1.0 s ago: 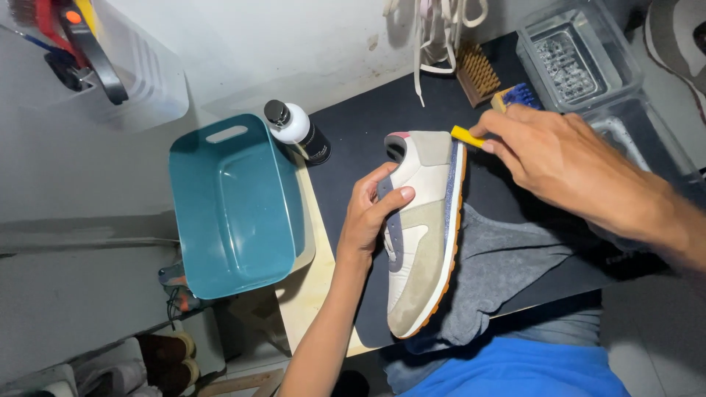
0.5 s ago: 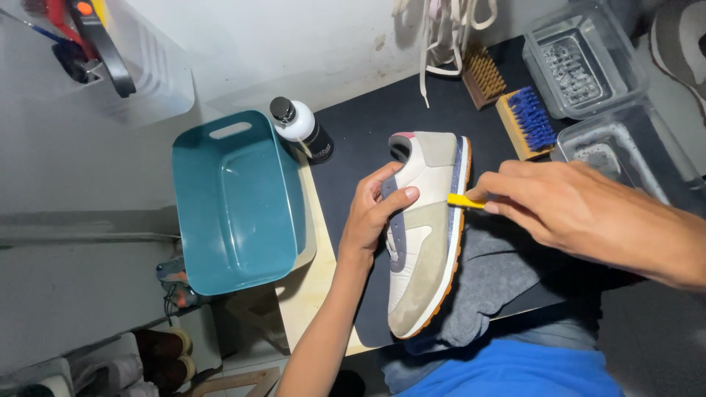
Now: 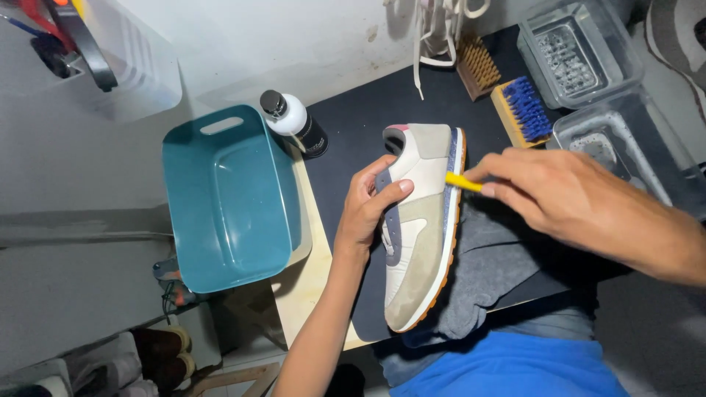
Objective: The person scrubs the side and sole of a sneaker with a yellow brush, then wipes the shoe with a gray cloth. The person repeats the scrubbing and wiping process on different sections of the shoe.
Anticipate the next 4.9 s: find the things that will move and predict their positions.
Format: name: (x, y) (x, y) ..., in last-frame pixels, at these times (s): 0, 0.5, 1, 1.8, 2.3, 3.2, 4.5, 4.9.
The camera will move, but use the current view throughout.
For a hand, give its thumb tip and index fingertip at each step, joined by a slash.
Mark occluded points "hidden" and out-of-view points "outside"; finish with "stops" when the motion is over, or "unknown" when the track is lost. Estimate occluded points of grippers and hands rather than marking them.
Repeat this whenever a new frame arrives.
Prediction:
yellow-handled brush: (468, 184) (536, 109) (470, 154) (477, 175) (472, 220) (496, 198) (471, 129) (480, 129)
right hand: (487, 193)/(470, 181) (520, 138)/(489, 140) (464, 183)/(440, 198) (456, 205)/(452, 212) (446, 255)/(447, 262) (463, 224)/(472, 223) (530, 151)/(472, 119) (529, 153)/(477, 123)

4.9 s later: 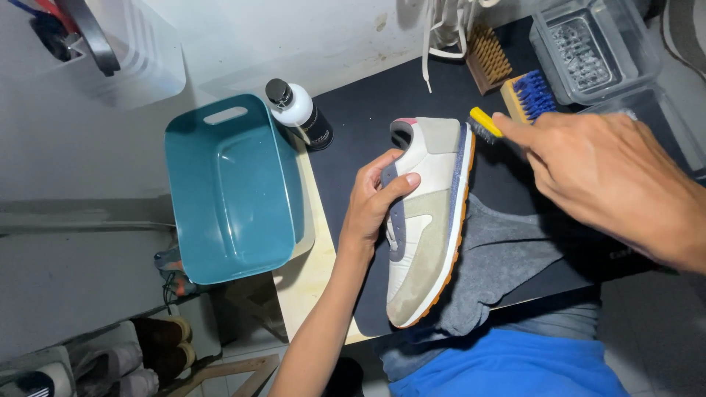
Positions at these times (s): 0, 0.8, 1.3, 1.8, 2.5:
yellow-handled brush: (491, 126) (483, 118) (482, 123) (476, 145) (479, 123)
right hand: (542, 151)/(489, 119) (527, 146)/(487, 111) (547, 160)/(493, 120) (543, 184)/(491, 144) (534, 153)/(490, 121)

